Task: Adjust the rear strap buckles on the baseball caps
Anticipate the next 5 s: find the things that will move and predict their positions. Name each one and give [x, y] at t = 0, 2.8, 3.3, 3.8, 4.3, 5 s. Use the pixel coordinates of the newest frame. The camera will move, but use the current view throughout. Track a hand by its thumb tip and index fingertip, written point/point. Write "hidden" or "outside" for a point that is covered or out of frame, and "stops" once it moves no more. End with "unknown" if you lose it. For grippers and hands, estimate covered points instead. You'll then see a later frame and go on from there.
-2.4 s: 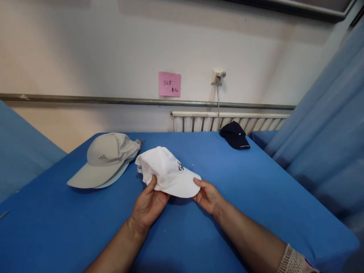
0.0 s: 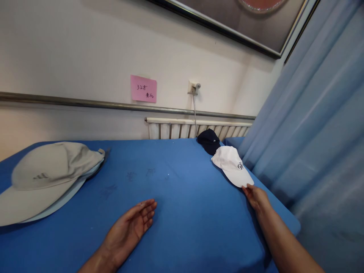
beige baseball cap: [50, 177] hidden [158, 197] [153, 177] [155, 179] [159, 179]
right hand: [245, 184]/[249, 183] [170, 209]/[168, 207] [197, 173]/[191, 178] [182, 188]/[184, 181] [172, 189]/[175, 185] [186, 188]/[181, 187]

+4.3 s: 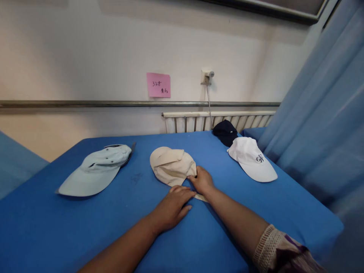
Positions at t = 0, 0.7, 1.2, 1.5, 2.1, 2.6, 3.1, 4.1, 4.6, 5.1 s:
beige baseball cap: [173, 166] [176, 167] [168, 168] [168, 169] [168, 171] [168, 172] [167, 169] [167, 172] [168, 172] [164, 173]
left hand: [190, 207]/[197, 196] [190, 199]/[197, 191] [181, 197]/[180, 191] [176, 207]/[177, 203] [173, 218]/[178, 215] [173, 213]/[172, 215] [180, 193]/[175, 197] [181, 194]/[178, 199] [180, 196]/[179, 201] [180, 193]/[174, 198]
right hand: [189, 176]/[192, 173] [202, 176]/[198, 174] [199, 181]/[195, 178] [197, 186]/[192, 185] [193, 189]/[192, 186] [191, 185]/[192, 182] [188, 184]/[188, 180] [192, 191]/[193, 190] [193, 195]/[193, 192] [186, 199]/[187, 193]

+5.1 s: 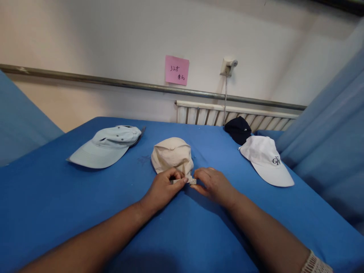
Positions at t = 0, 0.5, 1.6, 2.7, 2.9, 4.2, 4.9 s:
left hand: [187, 179]/[180, 184] [182, 177]/[175, 182] [187, 181]/[182, 184] [185, 178]/[184, 179] [183, 177]/[184, 176] [184, 183]/[184, 185] [186, 183]/[184, 183]

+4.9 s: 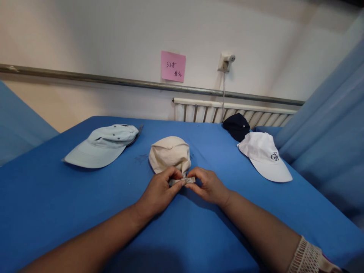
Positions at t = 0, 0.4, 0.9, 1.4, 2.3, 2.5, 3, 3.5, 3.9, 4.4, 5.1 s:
left hand: [184, 181]/[182, 182] [187, 186]/[190, 171] [186, 187]/[187, 180] [183, 185]/[182, 182] [183, 182]/[181, 178] [183, 182]/[182, 178] [183, 183]/[186, 179] [174, 173]/[178, 166] [178, 175]/[180, 166] [176, 174]/[180, 168] [178, 176]/[183, 170]
right hand: [186, 186]/[187, 180] [187, 184]/[185, 179] [190, 181]/[188, 177] [194, 178]/[194, 174] [199, 171]/[200, 169] [198, 169]/[199, 165] [193, 171]/[190, 171] [197, 168]/[192, 164] [198, 167]/[192, 161] [195, 170]/[187, 166] [195, 171]/[186, 166]

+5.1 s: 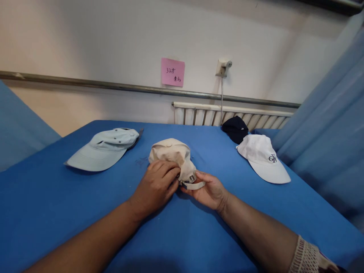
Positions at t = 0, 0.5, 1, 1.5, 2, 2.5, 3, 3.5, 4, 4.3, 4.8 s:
left hand: [177, 178]/[182, 172] [166, 171]/[171, 167] [181, 181]/[182, 176] [165, 173]/[165, 171] [174, 179]/[173, 171] [175, 179]/[176, 172] [175, 178]/[176, 172] [175, 178]/[174, 173] [174, 177]/[173, 173] [174, 177]/[173, 172] [174, 176]/[174, 170]
right hand: [194, 173]/[186, 168] [192, 171]/[190, 167] [191, 170]/[190, 169] [171, 200]/[172, 178] [176, 185]/[171, 174] [178, 183]/[173, 176] [176, 185]/[173, 177] [177, 182]/[173, 175] [179, 182]/[175, 176] stops

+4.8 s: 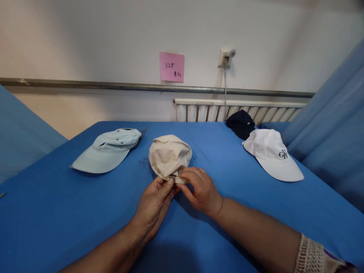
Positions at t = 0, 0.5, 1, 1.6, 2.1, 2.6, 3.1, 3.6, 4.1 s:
left hand: [177, 178]/[177, 171] [178, 178]/[177, 171] [171, 175]/[172, 172] [175, 176]/[175, 172] [178, 180]/[175, 173] [180, 179]/[181, 177] [182, 183]/[181, 177] [177, 184]/[176, 176] [182, 184]/[182, 178]
right hand: [181, 184]/[178, 180] [180, 186]/[178, 181] [182, 185]/[180, 178] [187, 172]/[182, 179] [189, 170]/[193, 172] [191, 169]/[192, 171] [194, 172]/[193, 167] [185, 182]/[186, 171] [182, 180]/[184, 174]

